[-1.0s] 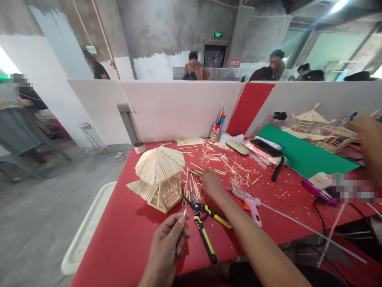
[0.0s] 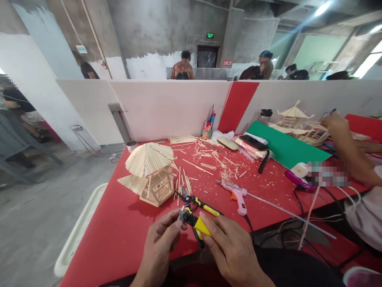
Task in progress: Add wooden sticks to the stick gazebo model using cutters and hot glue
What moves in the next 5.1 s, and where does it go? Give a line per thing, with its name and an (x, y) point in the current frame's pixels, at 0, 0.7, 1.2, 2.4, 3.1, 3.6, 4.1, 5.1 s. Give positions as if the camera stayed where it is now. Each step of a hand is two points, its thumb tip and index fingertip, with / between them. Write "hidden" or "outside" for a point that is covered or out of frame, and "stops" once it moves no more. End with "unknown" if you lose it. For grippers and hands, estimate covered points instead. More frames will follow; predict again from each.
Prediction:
yellow utility knife: (199, 225) (195, 227) (197, 232) (195, 190) (176, 223) (178, 225) (179, 227) (179, 230)
thin wooden stick: (181, 212) (179, 215) (181, 217) (171, 217) (167, 214) (169, 214) (170, 216) (170, 217)
left hand: (183, 218)/(185, 213) (185, 221)/(188, 216) (183, 222)/(184, 232) (172, 216)/(176, 228) (167, 215)/(172, 222) (169, 222)/(174, 221) (172, 222)/(176, 226) (171, 223)/(171, 235)
right hand: (207, 238)/(201, 215) (206, 240)/(199, 216) (205, 248)/(201, 221) (199, 194)/(200, 184) (187, 235)/(182, 215) (189, 236)/(184, 216) (191, 239)/(186, 219) (190, 241)/(186, 221)

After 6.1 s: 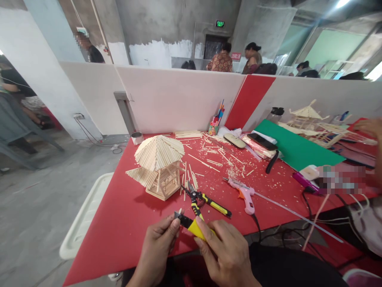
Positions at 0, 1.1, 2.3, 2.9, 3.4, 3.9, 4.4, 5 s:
yellow utility knife: (195, 227) (207, 185) (216, 186) stops
black and yellow cutters: (199, 203) (199, 203) (203, 229) (204, 229) (205, 213) (209, 215) stops
thin wooden stick: (179, 213) (180, 212) (179, 213) (181, 214) (166, 228) (159, 205) (159, 197) (160, 198)
left hand: (181, 219)/(179, 231) (183, 211)/(184, 210) (184, 213)/(184, 215) (187, 214)/(187, 214) (170, 213)/(169, 212) (156, 194)/(160, 196) (160, 192)/(164, 192) (164, 191)/(166, 194)
right hand: (201, 239)/(197, 217) (208, 190)/(210, 180) (222, 266)/(205, 218) (205, 245)/(200, 233) (204, 219)/(205, 204) (162, 216)/(150, 208) (158, 205)/(150, 197) (157, 205)/(149, 197)

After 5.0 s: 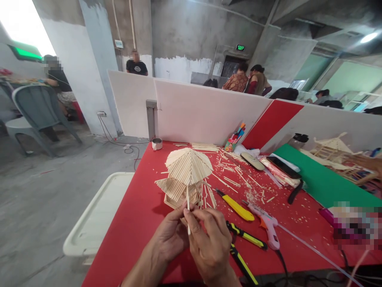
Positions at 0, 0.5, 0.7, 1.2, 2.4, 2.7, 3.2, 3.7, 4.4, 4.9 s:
thin wooden stick: (189, 210) (189, 211) (189, 211) (189, 211) (189, 213) (189, 213) (197, 219) (196, 225) (188, 227) (188, 227)
left hand: (189, 203)/(192, 207) (191, 203)/(190, 209) (190, 204)/(192, 208) (187, 201)/(191, 208) (186, 219)/(191, 215) (186, 219)/(191, 216) (191, 217)/(193, 221) (198, 233)/(195, 240) (186, 225)/(186, 231) (187, 226)/(188, 234)
right hand: (189, 218)/(185, 209) (190, 220)/(185, 210) (191, 220)/(186, 211) (190, 220)/(185, 211) (191, 222)/(185, 214) (192, 222)/(184, 214) (201, 230)/(194, 219) (225, 247)/(217, 235) (202, 195)/(205, 191) (203, 193)/(205, 191)

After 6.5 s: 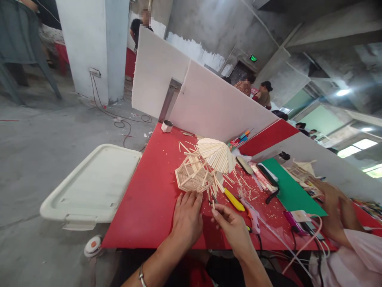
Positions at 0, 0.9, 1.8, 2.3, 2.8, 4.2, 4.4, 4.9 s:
black and yellow cutters: (236, 218) (236, 218) (236, 218) (236, 218) (236, 218) hidden (226, 224) (229, 232)
short wooden stick: (213, 206) (216, 206) (214, 189) hidden hidden hidden hidden hidden
wooden stick gazebo model: (206, 166) (206, 166) (205, 160) (201, 160) (199, 157) (219, 162) stops
left hand: (196, 215)/(203, 194) (222, 207)/(214, 211) (219, 195)/(217, 187) (201, 199)/(201, 193) (194, 193)/(192, 190) (240, 212)/(226, 203) (238, 213)/(224, 204) (241, 220)/(228, 209)
right hand: (213, 210)/(211, 206) (227, 219)/(216, 215) (215, 186)/(216, 181) (220, 182)/(221, 179) unknown

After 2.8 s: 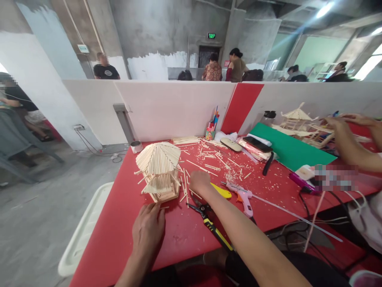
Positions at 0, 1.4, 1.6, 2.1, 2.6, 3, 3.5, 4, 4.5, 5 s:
black and yellow cutters: (205, 216) hidden (198, 229) (196, 239) (204, 230) (209, 223) (217, 216) stops
thin wooden stick: hidden (184, 214) (182, 217) (182, 220) (178, 220) (175, 226) (177, 229) (165, 217) (154, 216) (150, 225)
left hand: (161, 209)/(164, 205) (187, 219)/(184, 210) (185, 221)/(183, 212) (189, 228)/(183, 218) (183, 226)/(179, 216) (179, 224)/(177, 217) (181, 213)/(180, 208) (168, 219)/(170, 220) (156, 214)/(162, 214) (154, 209)/(158, 213)

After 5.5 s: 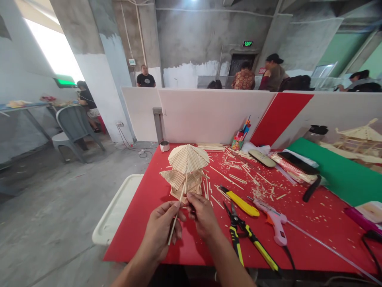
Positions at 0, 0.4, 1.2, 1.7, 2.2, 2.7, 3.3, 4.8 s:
thin wooden stick: (177, 214) (176, 213) (180, 209) (181, 209) (177, 221) (185, 225) (184, 223) (186, 196)
left hand: (182, 201)/(183, 208) (181, 199)/(182, 206) (185, 197)/(184, 200) (184, 198)/(183, 201) (175, 207)/(182, 209) (177, 207)/(188, 213) (181, 203)/(189, 212) (188, 197)/(186, 199)
right hand: (187, 193)/(184, 197) (186, 191)/(185, 197) (192, 187)/(187, 181) (189, 189)/(183, 182) (188, 192)/(178, 185) (189, 194)/(186, 188) (188, 190)/(194, 188) (190, 183)/(187, 188)

